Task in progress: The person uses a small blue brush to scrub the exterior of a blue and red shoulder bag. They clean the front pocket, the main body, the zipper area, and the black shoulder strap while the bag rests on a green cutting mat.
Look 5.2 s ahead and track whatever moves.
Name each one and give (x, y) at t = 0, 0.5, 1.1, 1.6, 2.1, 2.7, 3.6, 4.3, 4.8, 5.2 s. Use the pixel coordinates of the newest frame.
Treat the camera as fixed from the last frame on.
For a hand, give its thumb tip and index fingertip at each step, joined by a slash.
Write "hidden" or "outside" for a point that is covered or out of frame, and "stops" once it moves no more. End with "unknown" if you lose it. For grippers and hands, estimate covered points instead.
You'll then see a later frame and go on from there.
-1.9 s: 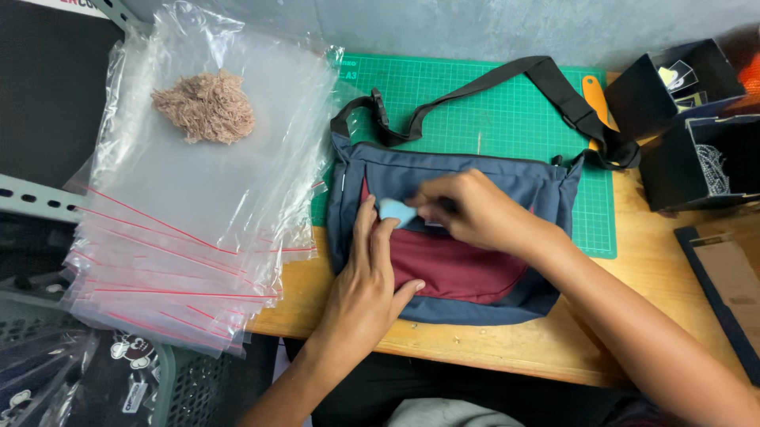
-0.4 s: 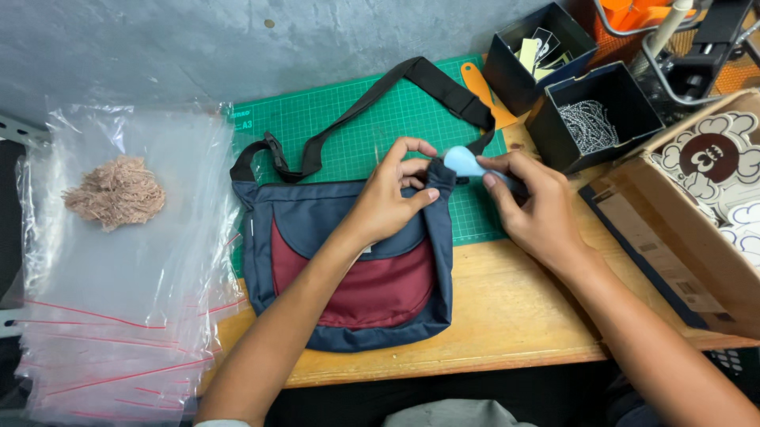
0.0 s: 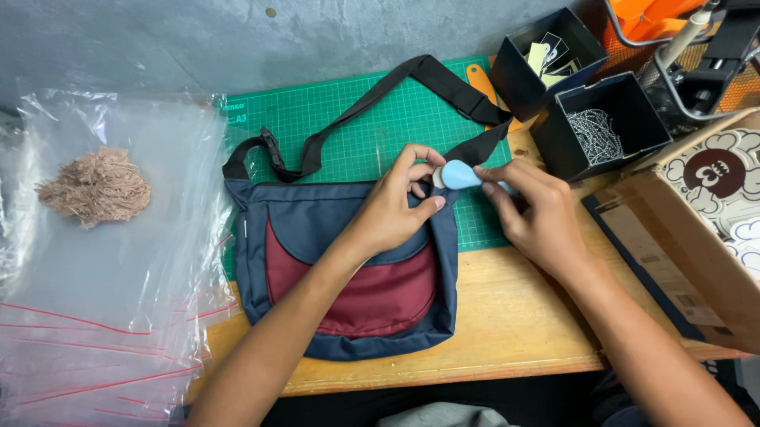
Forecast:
small light blue brush: (477, 179) (496, 168) (463, 266) (483, 185) (465, 272) (491, 200) (472, 201) (482, 176) (465, 225) (477, 187)
blue and red shoulder bag: (344, 266) (348, 263) (345, 263) (346, 264) (346, 263) (362, 269) (347, 259) (344, 260) (339, 248) (336, 249)
left hand: (444, 203)/(441, 164) (441, 184)/(455, 166) (438, 175)/(452, 155) (433, 184)/(442, 151) (433, 185)/(441, 148) (451, 201)/(436, 200) (380, 241)/(376, 260) (381, 243)/(375, 262) (395, 242)/(383, 257) (378, 227)/(371, 249)
right hand: (483, 183)/(476, 178) (502, 173)/(497, 163) (465, 268)/(461, 276) (489, 192)/(482, 185) (467, 272)/(464, 277) (498, 207)/(487, 198) (477, 206)/(470, 196) (485, 185)/(481, 170) (467, 227)/(460, 218) (484, 197)/(476, 183)

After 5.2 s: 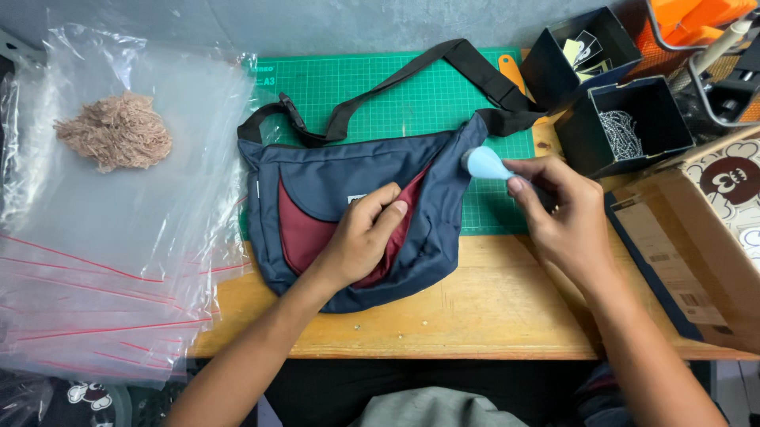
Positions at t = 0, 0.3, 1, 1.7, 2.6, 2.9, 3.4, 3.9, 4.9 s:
small light blue brush: (503, 172) (481, 179) (448, 214) (431, 236) (407, 315) (408, 348) (478, 253) (428, 228) (501, 148)
blue and red shoulder bag: (357, 218) (355, 220) (346, 210) (350, 211) (344, 210) (342, 210) (340, 211) (345, 207) (358, 209)
left hand: (402, 201)/(392, 222) (384, 195)/(395, 194) (377, 181)/(386, 179) (374, 179)/(377, 170) (384, 182)/(373, 209) (391, 187)/(383, 210) (386, 186)/(382, 211) (384, 184)/(387, 208) (438, 255)/(450, 211)
right hand: (509, 183)/(503, 168) (483, 191)/(479, 177) (456, 216)/(447, 210) (439, 238)/(430, 240) (416, 317)/(403, 309) (415, 345)/(401, 351) (455, 266)/(457, 255) (416, 214)/(405, 208) (502, 154)/(497, 139)

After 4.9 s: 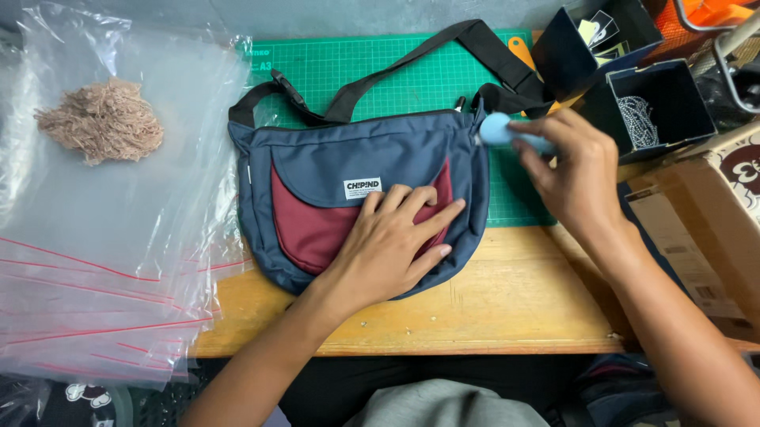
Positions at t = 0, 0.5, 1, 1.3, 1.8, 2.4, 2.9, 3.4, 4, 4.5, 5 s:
small light blue brush: (514, 135) (486, 215) (465, 258) (371, 289) (415, 276) (421, 275) (401, 267) (323, 228) (428, 204) (413, 169) (308, 151)
blue and red shoulder bag: (365, 202) (363, 199) (376, 205) (380, 206) (373, 201) (373, 204) (369, 218) (372, 215) (356, 200) stops
left hand: (448, 248)/(461, 203) (433, 274)/(437, 205) (371, 322)/(371, 235) (371, 326)/(373, 236) (382, 262)/(381, 221) (380, 281)/(373, 223) (328, 307)/(337, 293) (328, 307)/(340, 302) (320, 291)/(333, 287) stops
right hand: (516, 142)/(511, 126) (487, 227)/(475, 216) (471, 264)/(455, 258) (377, 295)/(362, 286) (425, 283)/(411, 279) (426, 281)/(416, 277) (404, 283)/(394, 268) (334, 230)/(319, 227) (438, 206)/(428, 203) (425, 178)/(421, 163) (318, 158)/(323, 154)

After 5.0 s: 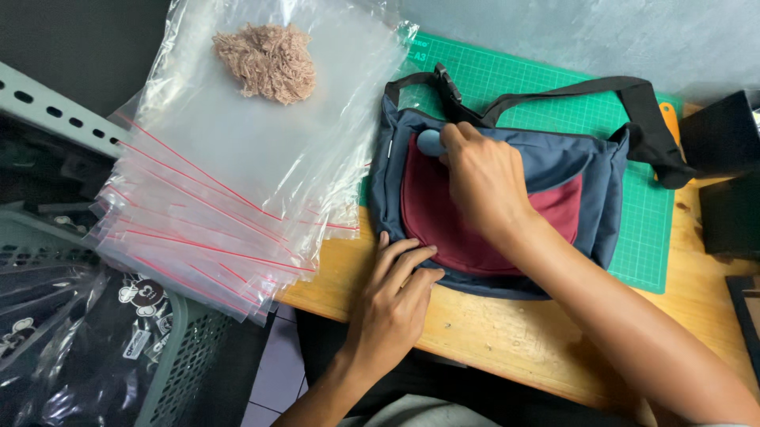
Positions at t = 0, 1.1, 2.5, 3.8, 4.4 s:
small light blue brush: (438, 145) (487, 273) (654, 268) (633, 264) (597, 277)
blue and red shoulder bag: (496, 204) (505, 205) (507, 211) (526, 198) (520, 182)
left hand: (427, 278)/(439, 279) (423, 272)/(426, 282) (474, 276)/(453, 276) (471, 285)/(474, 256) (548, 245)/(551, 246)
right hand: (444, 154)/(451, 152) (490, 280)/(481, 274) (654, 277)/(656, 262) (631, 275)/(639, 255) (589, 287)/(598, 273)

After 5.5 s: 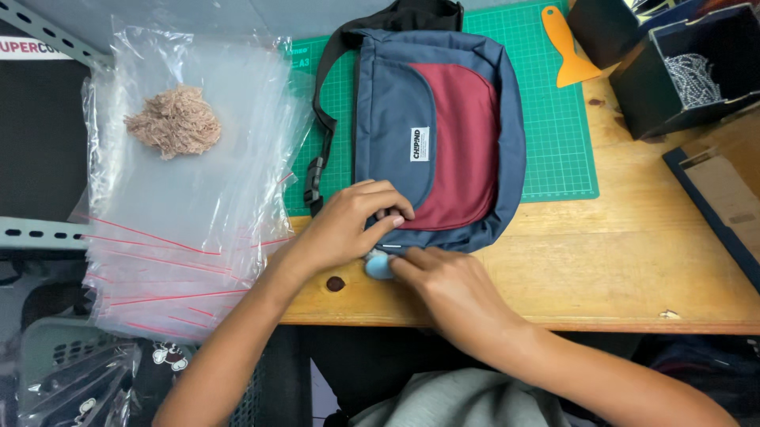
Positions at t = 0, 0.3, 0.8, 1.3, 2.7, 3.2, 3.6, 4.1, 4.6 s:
small light blue brush: (389, 264) (532, 239) (378, 254) (405, 248) (447, 237) (454, 237) (444, 235) (496, 225) (516, 192)
blue and red shoulder bag: (435, 145) (426, 144) (432, 143) (424, 143) (419, 141) (413, 143) (418, 142) (413, 140) (413, 148)
left hand: (404, 217)/(409, 220) (408, 246)/(402, 226) (366, 220)/(401, 201) (371, 264)/(401, 215) (385, 246)/(387, 232) (390, 271)/(384, 230) (392, 283)/(388, 230) (457, 238)/(439, 226) (471, 263)/(454, 225)
right hand: (411, 286)/(399, 273) (547, 255)/(544, 242) (401, 274)/(389, 265) (427, 256)/(412, 255) (462, 243)/(449, 236) (465, 242)/(462, 236) (468, 250)/(450, 242) (503, 235)/(493, 224) (519, 201)/(511, 190)

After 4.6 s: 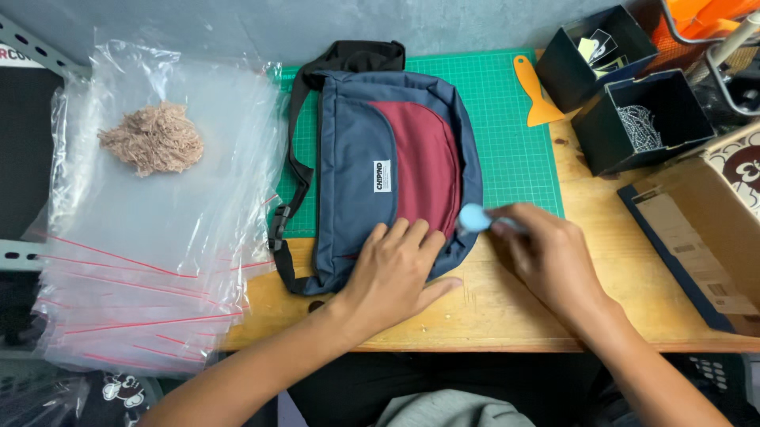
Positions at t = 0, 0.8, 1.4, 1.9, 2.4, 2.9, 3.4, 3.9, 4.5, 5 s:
small light blue brush: (492, 221) (441, 219) (449, 187) (508, 147) (501, 170) (587, 123) (551, 142) (519, 152) (571, 136) (509, 189)
blue and red shoulder bag: (397, 176) (392, 178) (391, 178) (392, 183) (382, 185) (471, 175) (401, 209) (393, 216) (314, 117) (359, 157)
left hand: (451, 287)/(434, 250) (390, 230)/(396, 236) (386, 226)/(394, 235) (411, 282)/(404, 277) (457, 232)/(421, 209) (498, 235)/(510, 206) (404, 255)/(374, 247) (391, 254)/(363, 227) (278, 161)/(194, 86) (328, 142)/(337, 123)
right hand: (494, 229)/(487, 218) (442, 223)/(437, 208) (457, 196)/(447, 189) (514, 152)/(507, 140) (507, 173)/(497, 149) (594, 129)/(597, 98) (554, 146)/(550, 121) (525, 156)/(521, 134) (576, 132)/(568, 116) (508, 175)/(488, 171)

